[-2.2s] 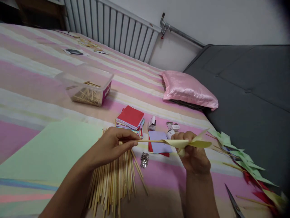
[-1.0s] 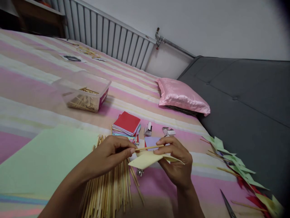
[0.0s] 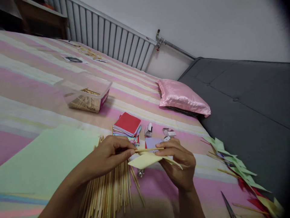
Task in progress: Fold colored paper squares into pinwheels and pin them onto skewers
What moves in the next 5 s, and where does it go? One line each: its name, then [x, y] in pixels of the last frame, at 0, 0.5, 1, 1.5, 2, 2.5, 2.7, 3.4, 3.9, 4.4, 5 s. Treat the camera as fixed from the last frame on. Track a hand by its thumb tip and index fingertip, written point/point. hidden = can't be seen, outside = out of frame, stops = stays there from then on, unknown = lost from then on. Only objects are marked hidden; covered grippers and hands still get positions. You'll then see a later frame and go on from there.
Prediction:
yellow paper pinwheel: [155, 159] [156, 158] [156, 159] [157, 158] [157, 155] [154, 160] [154, 160] [155, 160] [155, 161] [155, 167] [155, 161]
wooden skewer: [145, 150] [145, 150] [145, 150] [146, 151] [147, 151] [144, 155] [144, 155] [144, 156] [144, 156] [146, 161] [146, 155]
left hand: [135, 152]/[134, 162] [136, 152]/[135, 161] [136, 153]/[137, 160] [137, 154]/[140, 160] [139, 152]/[143, 159] [135, 155]/[139, 162] [136, 154]/[140, 162] [136, 156]/[141, 162] [137, 156]/[142, 162] [138, 160]/[142, 166] [137, 155]/[142, 160]
right hand: [156, 156]/[156, 155] [156, 155]/[157, 154] [157, 156]/[159, 155] [158, 154]/[162, 156] [160, 151]/[163, 149] [157, 157]/[159, 149] [157, 157]/[159, 149] [158, 157]/[157, 150] [158, 159]/[158, 149] [157, 169]/[156, 148] [158, 158]/[162, 156]

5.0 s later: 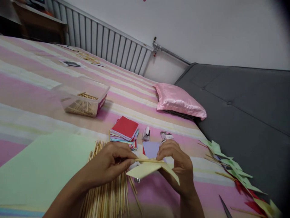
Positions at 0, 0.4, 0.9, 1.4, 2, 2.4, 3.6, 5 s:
yellow paper pinwheel: [152, 167] [148, 169] [147, 170] [147, 170] [153, 162] [159, 146] [123, 160] [128, 202]
wooden skewer: [143, 160] [141, 162] [141, 163] [140, 163] [142, 157] [135, 151] [109, 210] outside
left hand: [135, 160]/[140, 166] [135, 163]/[146, 162] [135, 163]/[146, 164] [135, 163]/[146, 165] [133, 157]/[142, 153] [127, 153]/[130, 157] outside outside
right hand: [155, 163]/[159, 161] [152, 159]/[153, 163] [152, 159]/[151, 165] [151, 162]/[151, 166] [154, 158]/[158, 159] [154, 150]/[158, 144] outside outside

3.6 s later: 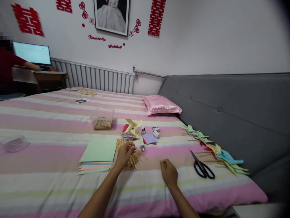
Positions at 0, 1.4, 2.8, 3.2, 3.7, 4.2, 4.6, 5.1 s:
yellow paper pinwheel: [133, 127] [138, 143] [141, 146] [139, 144] [141, 147] stops
wooden skewer: [133, 139] [136, 155] [137, 161] [136, 159] [137, 161] stops
left hand: [135, 146]/[135, 147] [136, 163]/[138, 162] [137, 170]/[139, 168] [135, 169]/[137, 167] [136, 171]/[138, 169] stops
right hand: [163, 162]/[163, 165] [164, 161]/[164, 163] [148, 155]/[145, 157] [143, 154]/[144, 157] [141, 151]/[142, 147] [140, 150]/[141, 147] [140, 149]/[141, 149] [141, 150]/[142, 151]

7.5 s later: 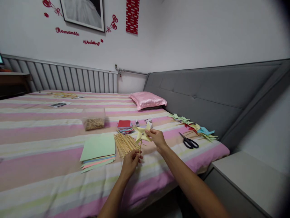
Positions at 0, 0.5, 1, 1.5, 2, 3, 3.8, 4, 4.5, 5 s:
yellow paper pinwheel: [143, 134] [143, 134] [143, 134] [138, 132] [142, 134] [145, 134] [136, 132] [134, 131] [136, 131] [137, 132]
wooden skewer: [140, 147] [141, 146] [141, 147] [138, 145] [139, 143] [140, 143] [135, 143] stops
right hand: [145, 130]/[146, 133] [145, 129]/[145, 128] [144, 129]/[144, 128] [147, 131]/[149, 130] [145, 131]/[145, 126] [149, 135]/[142, 127] [142, 132]/[141, 128] [145, 132]/[145, 127] [141, 132]/[141, 134] [141, 136]/[141, 131]

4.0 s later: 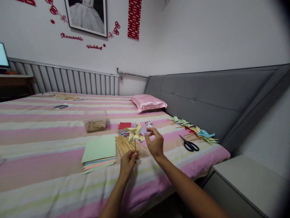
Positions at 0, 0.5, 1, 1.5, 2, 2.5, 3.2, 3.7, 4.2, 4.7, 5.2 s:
yellow paper pinwheel: [135, 133] [138, 133] [138, 133] [138, 134] [140, 134] [141, 134] [140, 133] [142, 137] [142, 136] [134, 131] [135, 130]
left hand: [138, 152]/[139, 152] [140, 154]/[140, 153] [140, 153]/[140, 153] [142, 154]/[142, 154] [143, 155]/[143, 154] [144, 155]/[143, 154] [139, 153]/[140, 153] [130, 150]/[132, 148] [131, 150]/[133, 148] [134, 151]/[135, 150] [140, 151]/[139, 150]
right hand: [147, 133]/[147, 129] [143, 134]/[142, 136] [143, 138]/[142, 133] [141, 140]/[143, 137] [141, 140]/[142, 137] [143, 139]/[140, 138] [149, 136]/[149, 130] [148, 140]/[148, 136] [147, 140]/[145, 140] [153, 138]/[153, 135] [136, 158]/[137, 159]

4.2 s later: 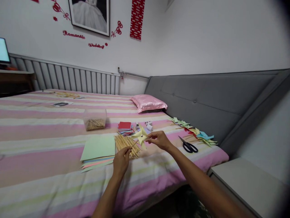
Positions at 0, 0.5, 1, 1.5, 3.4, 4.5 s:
yellow paper pinwheel: [141, 136] [134, 131] [134, 130] [147, 127] [198, 130] [198, 130]
wooden skewer: [135, 144] [132, 143] [136, 143] [149, 143] hidden hidden
left hand: [130, 150]/[132, 148] [134, 150]/[134, 149] [139, 151]/[138, 150] [146, 153]/[144, 150] [149, 166]/[150, 166] [143, 163]/[144, 167]
right hand: [146, 140]/[145, 140] [152, 138]/[152, 135] [135, 157]/[136, 159] [148, 153]/[149, 153] [186, 128]/[185, 129] [148, 135]/[145, 132]

